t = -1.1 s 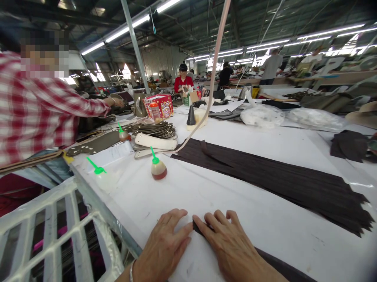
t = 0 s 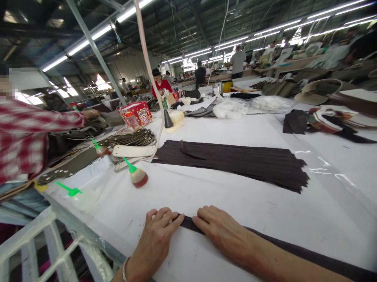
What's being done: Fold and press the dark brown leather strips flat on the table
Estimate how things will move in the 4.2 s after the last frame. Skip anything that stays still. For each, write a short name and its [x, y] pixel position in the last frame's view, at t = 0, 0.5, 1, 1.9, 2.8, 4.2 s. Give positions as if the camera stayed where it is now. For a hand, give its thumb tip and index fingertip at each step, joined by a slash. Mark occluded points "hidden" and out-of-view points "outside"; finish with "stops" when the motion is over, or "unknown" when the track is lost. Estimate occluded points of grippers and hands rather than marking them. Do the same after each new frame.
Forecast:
dark brown leather strip: [265, 240] [271, 241] [284, 238] [313, 251] [291, 252] [292, 253]
left hand: [168, 224]/[185, 217] [167, 226]/[189, 218] [174, 223]/[192, 221] [208, 239]/[223, 227] [215, 237]/[236, 230] [159, 226]/[175, 211]
right hand: [201, 227]/[199, 229] [209, 228]/[202, 229] [228, 231]/[218, 234] [242, 236]/[242, 242] [303, 252]/[305, 265] [322, 259]/[293, 257]

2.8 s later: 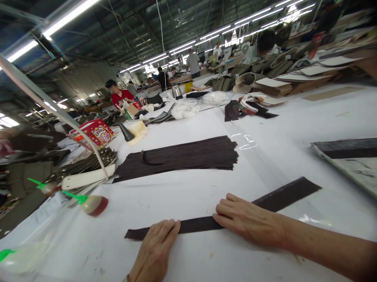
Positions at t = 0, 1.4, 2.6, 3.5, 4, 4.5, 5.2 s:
dark brown leather strip: [218, 222] [219, 222] [194, 238] [202, 239] [200, 237] [196, 235] [191, 236]
left hand: [164, 236]/[181, 221] [109, 249]/[129, 227] [175, 244]/[188, 227] [173, 246]/[190, 225] [183, 242]/[202, 227] [184, 247]/[207, 227] [203, 244]/[226, 228]
right hand: [224, 218]/[227, 227] [233, 218]/[219, 225] [202, 235]/[194, 238] [225, 236]/[218, 237] [226, 233]/[221, 240] [235, 240]/[225, 237] [241, 236]/[241, 242]

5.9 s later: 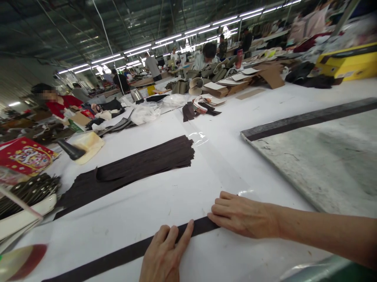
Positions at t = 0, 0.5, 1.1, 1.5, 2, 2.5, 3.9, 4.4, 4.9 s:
dark brown leather strip: [144, 248] [159, 243] [167, 238] [176, 236] [187, 233] [181, 236] [156, 238] [138, 245] [132, 176]
left hand: [167, 246]/[191, 221] [171, 240]/[192, 222] [180, 241]/[194, 220] [182, 237]/[203, 219] [193, 235]/[208, 220] [199, 234]/[218, 215] outside/[74, 263] [63, 267]/[70, 251] [83, 174]/[80, 172]
right hand: [220, 219]/[213, 221] [226, 210]/[222, 214] [235, 212]/[230, 218] [246, 212]/[238, 215] [254, 210]/[244, 211] [265, 203]/[244, 202] unknown

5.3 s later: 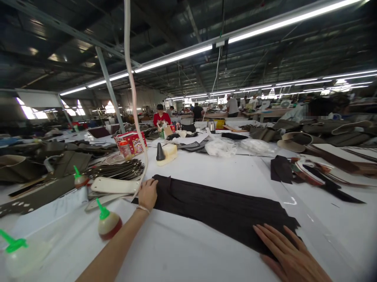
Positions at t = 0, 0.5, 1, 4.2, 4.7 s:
right hand: [263, 256]/[254, 230] [263, 254]/[255, 227] outside unknown

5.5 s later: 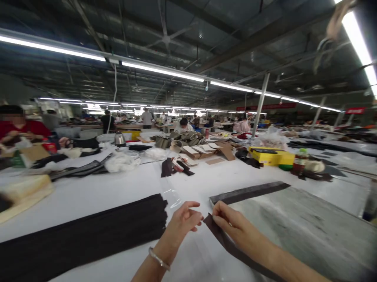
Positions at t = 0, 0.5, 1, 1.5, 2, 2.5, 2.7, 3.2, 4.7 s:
dark brown leather strip: [239, 252] outside outside outside outside outside outside outside outside
left hand: [200, 216]/[200, 209] outside/[120, 280] outside unknown
right hand: [214, 216]/[218, 224] outside/[124, 273] outside outside outside outside outside outside outside

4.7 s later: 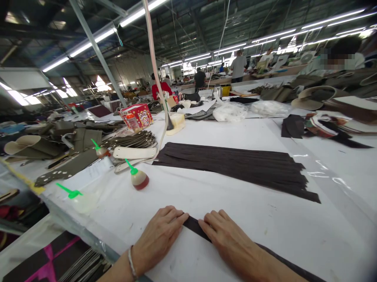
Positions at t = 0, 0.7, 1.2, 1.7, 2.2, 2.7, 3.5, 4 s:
dark brown leather strip: [262, 250] [269, 253] [288, 266] [318, 279] [310, 275] [303, 270] [323, 280] outside
left hand: [180, 226]/[192, 217] [184, 231]/[197, 218] [188, 233]/[200, 221] [212, 235]/[223, 223] [178, 228]/[178, 211] [201, 247]/[202, 221] [217, 245]/[232, 237] [217, 253]/[236, 239]
right hand: [209, 229]/[200, 228] [216, 234]/[207, 232] [229, 242]/[221, 242] [229, 245]/[227, 248] [231, 245]/[230, 250] [230, 245]/[226, 247] [242, 246]/[237, 250] [265, 263]/[259, 266]

